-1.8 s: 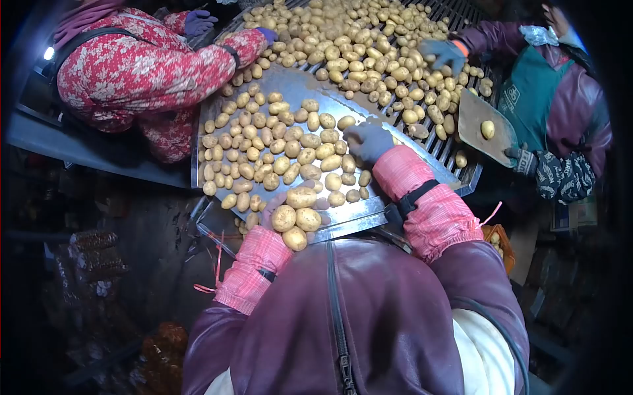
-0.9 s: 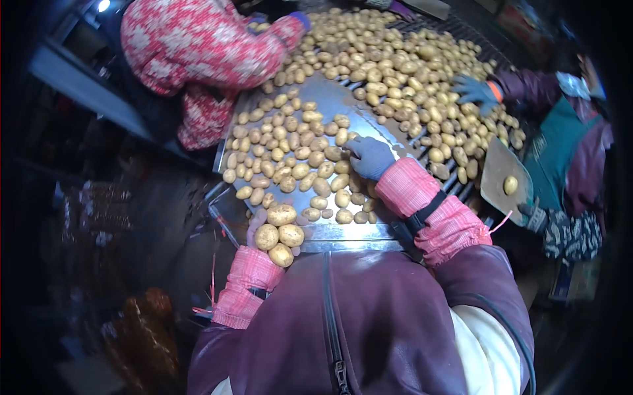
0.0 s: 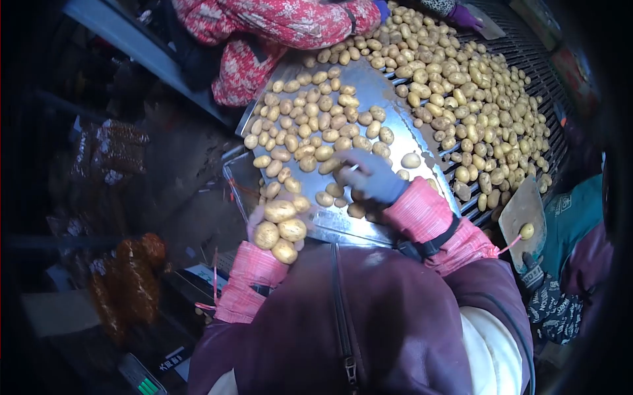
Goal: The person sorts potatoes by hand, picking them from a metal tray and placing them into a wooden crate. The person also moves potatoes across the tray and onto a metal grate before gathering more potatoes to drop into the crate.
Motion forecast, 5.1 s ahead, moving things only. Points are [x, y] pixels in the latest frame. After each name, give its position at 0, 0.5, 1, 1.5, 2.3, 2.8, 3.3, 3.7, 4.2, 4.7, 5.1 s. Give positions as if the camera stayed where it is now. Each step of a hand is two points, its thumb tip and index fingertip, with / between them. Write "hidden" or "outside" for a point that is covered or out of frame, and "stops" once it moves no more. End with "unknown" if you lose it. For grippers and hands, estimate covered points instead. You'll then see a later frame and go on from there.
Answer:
handful of potatoes: [280, 230] [210, 267] hidden hidden hidden hidden hidden hidden hidden hidden hidden
small yellow potato: hidden hidden hidden hidden [376, 141] [399, 287] [377, 298] hidden hidden hidden hidden
handful of potatoes: hidden hidden hidden hidden hidden hidden hidden hidden [380, 202] [299, 223] [284, 219]
left hand: [262, 205]/[288, 191] [186, 262]/[203, 244] [192, 306]/[188, 306] [184, 315]/[188, 312] [265, 211]/[262, 201] [298, 213]/[291, 202] [341, 247]/[345, 240] [326, 220]/[327, 214] [319, 195]/[331, 198] [312, 204]/[327, 199] [286, 198]/[308, 199]
right hand: [344, 177]/[336, 161] [344, 193]/[342, 177] [331, 180]/[336, 173] [349, 133]/[353, 123] [371, 145]/[380, 138] [410, 273]/[396, 273] [377, 278]/[373, 271] [398, 268]/[394, 270] [378, 212]/[387, 197] [367, 201]/[375, 187] [336, 210]/[333, 177]

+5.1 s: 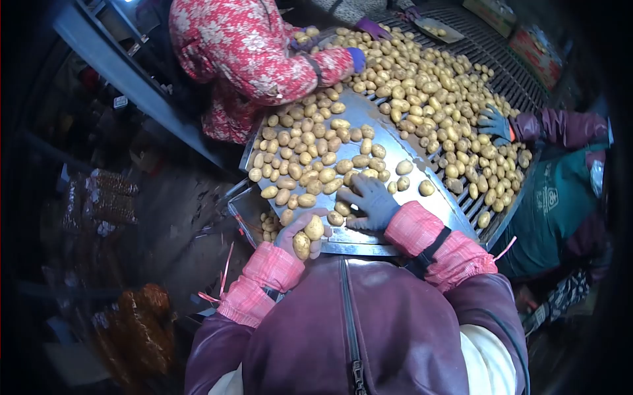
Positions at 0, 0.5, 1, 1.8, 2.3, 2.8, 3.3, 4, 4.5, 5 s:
handful of potatoes: [308, 236] [303, 229] [319, 218] [318, 214] [306, 216] [316, 220] [329, 213] [327, 220] stops
left hand: [308, 214]/[326, 214] [297, 208]/[314, 206] [314, 197]/[333, 200] [314, 194]/[333, 197] [294, 194]/[319, 195] [303, 192]/[324, 199] [313, 180]/[345, 186] [313, 190]/[344, 191] [314, 190]/[344, 193] [319, 194]/[349, 197]
right hand: [350, 223]/[342, 193] [321, 194]/[309, 170] [399, 133]/[407, 116] [392, 111]/[390, 101] [360, 158]/[361, 145] [371, 147]/[375, 139] [402, 157]/[411, 137] [408, 184]/[410, 174] [442, 162]/[439, 157] [429, 202]/[436, 189]

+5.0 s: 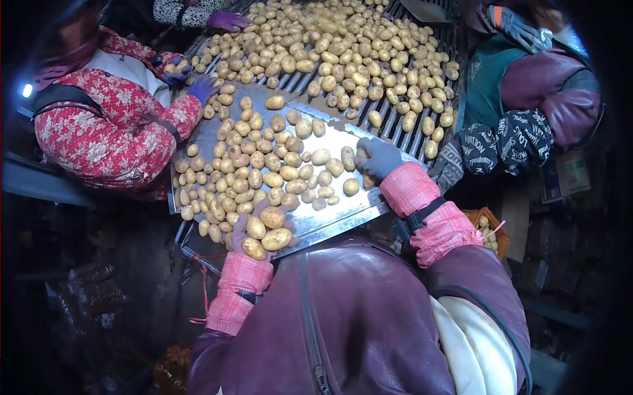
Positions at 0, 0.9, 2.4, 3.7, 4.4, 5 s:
handful of potatoes: [265, 232] [261, 232] outside hidden hidden hidden
left hand: [240, 210]/[272, 197] [236, 213]/[264, 196] outside/[251, 393] [281, 237]/[272, 228] [276, 208]/[261, 184] [235, 210]/[227, 198]
right hand: [358, 161]/[361, 145] [348, 175]/[341, 159] outside/[223, 393] [331, 187]/[323, 167] [328, 185]/[317, 164] [314, 163]/[309, 150]

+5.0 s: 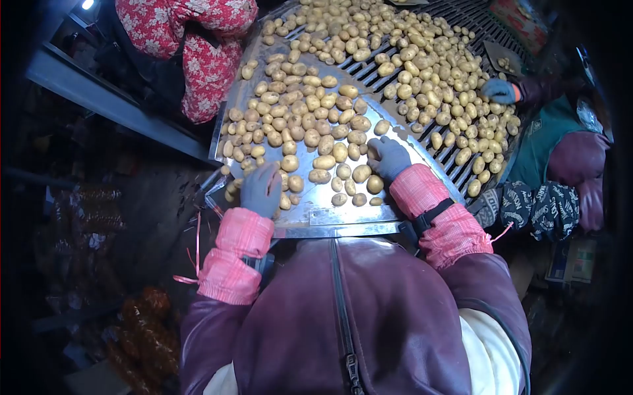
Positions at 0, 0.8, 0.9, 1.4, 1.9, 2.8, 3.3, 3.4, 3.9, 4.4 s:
handful of potatoes: hidden [303, 209] [304, 209] [303, 205] [282, 201] [294, 193] [299, 195] [300, 195] [301, 201] [311, 204]
left hand: [280, 179]/[275, 164] [307, 188]/[319, 184] [308, 189]/[321, 183] [304, 188]/[320, 187] [267, 173]/[298, 173] [272, 168]/[302, 167] [286, 171]/[312, 171] [287, 172]/[313, 172] [288, 174]/[313, 175] [299, 175]/[319, 177]
right hand: [370, 161]/[370, 147] [376, 178]/[379, 163] [369, 175]/[372, 161] [330, 159]/[320, 146] [313, 166]/[316, 154] [304, 148]/[302, 136] [322, 125]/[321, 112] [328, 124]/[327, 112] [380, 81]/[384, 70] [322, 162]/[309, 149]

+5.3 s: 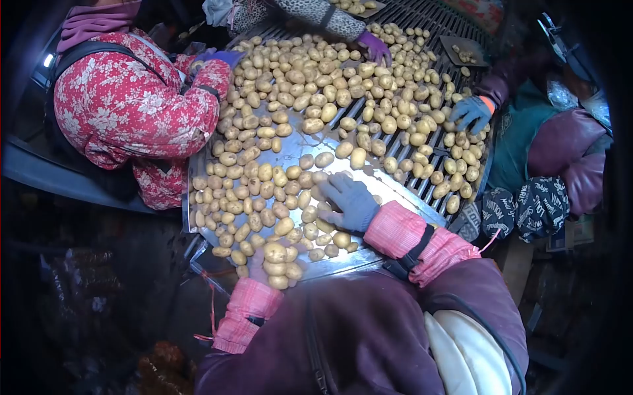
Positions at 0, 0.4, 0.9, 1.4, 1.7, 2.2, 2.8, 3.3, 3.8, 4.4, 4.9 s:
handful of potatoes: [281, 265] [281, 264] [282, 264] [282, 264] [276, 275] [272, 269] [259, 307] outside outside hidden hidden
oval yellow potato: [344, 150] [344, 150] [344, 150] [344, 150] [339, 167] [322, 212] [256, 318] outside hidden hidden hidden
left hand: [253, 242]/[287, 235] [254, 242]/[286, 239] [260, 242]/[289, 238] [262, 244]/[290, 240] [246, 259]/[282, 244] [240, 255]/[265, 238] [225, 304]/[251, 293] outside outside [265, 305]/[252, 284] [314, 247]/[310, 225]
right hand: [327, 204]/[327, 183] [335, 135]/[333, 127] [358, 168]/[348, 155] [325, 220]/[313, 200] [332, 176]/[328, 162] [323, 223]/[310, 205] [274, 307]/[260, 292] outside [213, 385]/[202, 383] [358, 241]/[358, 212] [338, 238]/[329, 201]

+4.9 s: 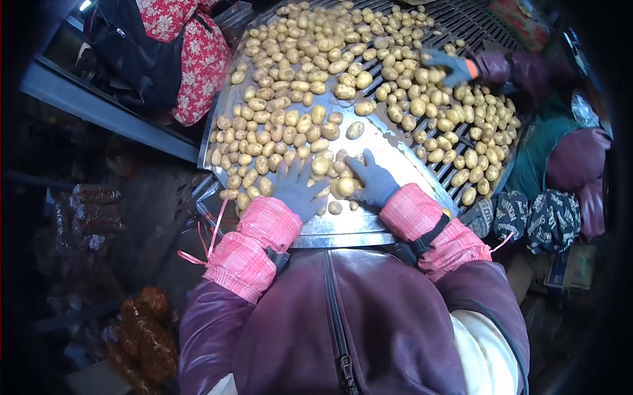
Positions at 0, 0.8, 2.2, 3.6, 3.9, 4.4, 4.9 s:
handful of potatoes: hidden hidden [290, 211] [294, 198] [298, 202] stops
left hand: [325, 202]/[326, 180] [289, 178]/[291, 166] [293, 190]/[306, 183] [273, 172]/[305, 169] [282, 177]/[310, 176] [285, 174]/[318, 175] [287, 177]/[320, 178]
right hand: [351, 197]/[349, 159] [338, 143]/[339, 132] [323, 185]/[323, 161] [344, 166]/[343, 143] [428, 129]/[437, 124] [353, 168]/[352, 151] [416, 115]/[425, 107]

